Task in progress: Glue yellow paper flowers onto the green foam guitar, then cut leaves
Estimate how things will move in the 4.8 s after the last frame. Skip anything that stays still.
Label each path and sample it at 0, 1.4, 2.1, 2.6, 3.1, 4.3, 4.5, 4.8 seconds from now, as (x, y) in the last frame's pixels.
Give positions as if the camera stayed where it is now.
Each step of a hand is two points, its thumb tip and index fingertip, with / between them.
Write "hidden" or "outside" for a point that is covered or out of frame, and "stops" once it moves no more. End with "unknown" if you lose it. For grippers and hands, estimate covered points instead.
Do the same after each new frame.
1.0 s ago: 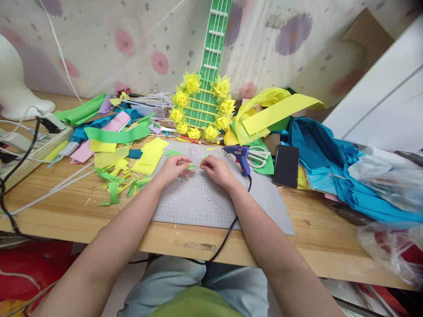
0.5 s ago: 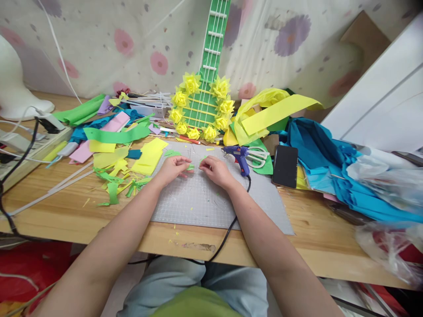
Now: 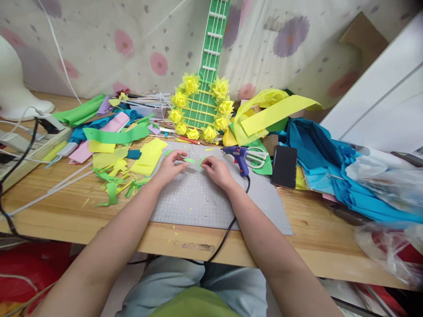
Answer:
blue hot glue gun: (239, 157) (239, 157) (239, 155) (229, 149) (219, 152) (207, 159) stops
small green foam leaf: (189, 160) (201, 163) stops
small green foam leaf: hidden (169, 156) (171, 157) (177, 152) (177, 152) (182, 157) stops
left hand: (190, 164)/(186, 156) (166, 156)/(168, 149) (167, 155)/(169, 145) (180, 156)/(173, 146) (181, 156)/(179, 154) (182, 157)/(180, 157) stops
right hand: (203, 166)/(202, 167) (226, 172)/(230, 179) (231, 164)/(236, 164) (223, 155)/(222, 157) (212, 157)/(214, 160) (201, 165)/(202, 163) stops

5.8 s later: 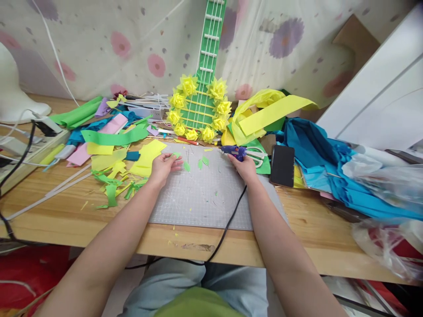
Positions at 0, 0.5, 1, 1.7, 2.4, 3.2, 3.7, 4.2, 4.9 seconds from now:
small green foam leaf: (177, 156) (174, 155) (175, 155) (177, 155) (185, 162) (188, 166) stops
left hand: (178, 155)/(175, 157) (172, 153)/(169, 155) (173, 155)/(171, 155) (178, 156)/(175, 156) (187, 160)/(183, 161) (191, 163)/(186, 165) stops
right hand: (228, 155)/(232, 160) (243, 144)/(256, 139) (200, 151)/(198, 152) (195, 154)/(194, 149) (203, 161)/(201, 163) (203, 164)/(200, 165) stops

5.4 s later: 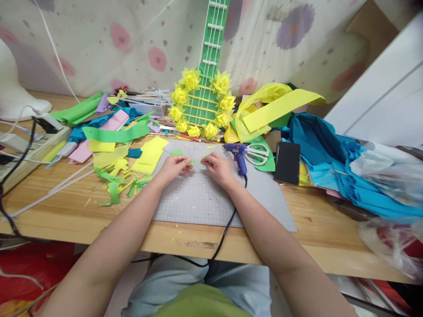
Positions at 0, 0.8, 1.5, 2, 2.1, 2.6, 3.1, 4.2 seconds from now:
small green foam leaf: hidden (172, 155) (172, 155) (185, 156) (187, 157) (188, 161) (188, 157) (170, 149)
left hand: (194, 159)/(191, 163) (194, 157)/(193, 164) (169, 147)/(168, 153) (190, 163)/(191, 156) (189, 162)/(189, 155) (187, 156)/(183, 153) (188, 156)/(184, 149) (169, 150)/(167, 144)
right hand: (203, 161)/(200, 164) (202, 163)/(199, 167) (203, 167)/(202, 168) (202, 164)/(205, 165) (204, 164)/(206, 165) (201, 165)/(203, 166) (213, 158)/(211, 161) (206, 162)/(209, 165)

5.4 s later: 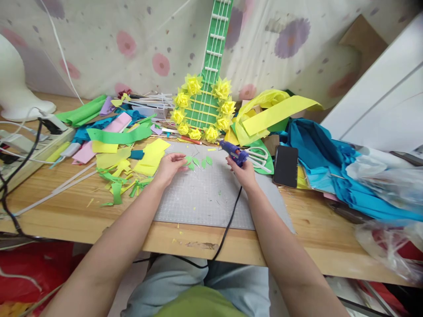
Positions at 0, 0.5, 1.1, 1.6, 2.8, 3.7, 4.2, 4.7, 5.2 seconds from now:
blue hot glue gun: hidden (214, 163) (213, 163) (213, 163) (234, 155) stops
small green foam leaf: (188, 158) (190, 161) (191, 161) (191, 161) (187, 159) (181, 154) (183, 155) (188, 160) (195, 162)
left hand: (188, 160)/(185, 157) (189, 162)/(186, 157) (192, 162)/(187, 157) (193, 162)/(187, 157) (187, 160)/(184, 155) (180, 156)/(178, 151) (182, 157)/(180, 152) (187, 160)/(184, 156) (196, 166)/(192, 161)

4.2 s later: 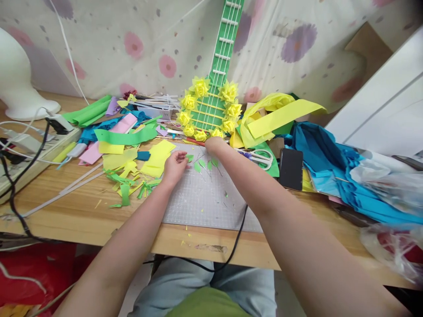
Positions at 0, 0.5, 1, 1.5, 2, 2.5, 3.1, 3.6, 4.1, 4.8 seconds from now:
small green foam leaf: (190, 157) (194, 161) (202, 164) (203, 164) (205, 165) (205, 166) (205, 166) (203, 164) (216, 161) (216, 161)
left hand: (189, 159)/(187, 154) (194, 162)/(191, 158) (204, 168)/(199, 163) (203, 168)/(201, 163) (204, 169)/(204, 164) (205, 169)/(204, 164) (208, 169)/(204, 165) (201, 164)/(199, 159) (180, 157)/(180, 152) (184, 159)/(183, 155)
right hand: (208, 150)/(206, 149) (207, 150)/(204, 148) (214, 171)/(211, 165) (213, 168)/(211, 166) (213, 170)/(210, 168) (213, 171)/(210, 169) (212, 171)/(209, 169) (210, 172)/(209, 174) (217, 168)/(217, 169) (218, 168)/(219, 168)

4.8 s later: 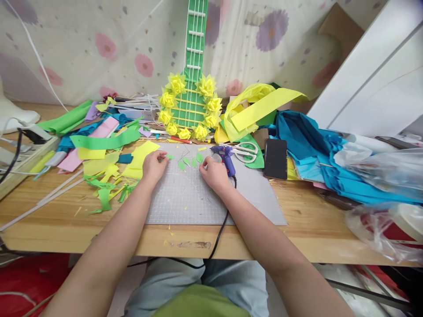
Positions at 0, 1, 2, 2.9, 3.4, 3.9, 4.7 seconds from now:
blue hot glue gun: (225, 155) (225, 155) (225, 155) (223, 152) (207, 157) (200, 162) (201, 161)
small green foam leaf: (169, 157) (169, 156) (168, 154) (171, 157) (178, 160) stops
left hand: (167, 159)/(167, 155) (167, 157)/(166, 153) (165, 153)/(166, 152) (170, 158)/(169, 157) (178, 160)/(174, 158) stops
right hand: (202, 165)/(204, 165) (205, 166)/(206, 166) (208, 163)/(210, 163) (215, 161)/(222, 160) (201, 162)/(204, 167) (194, 168)/(195, 165) (194, 167)/(196, 164)

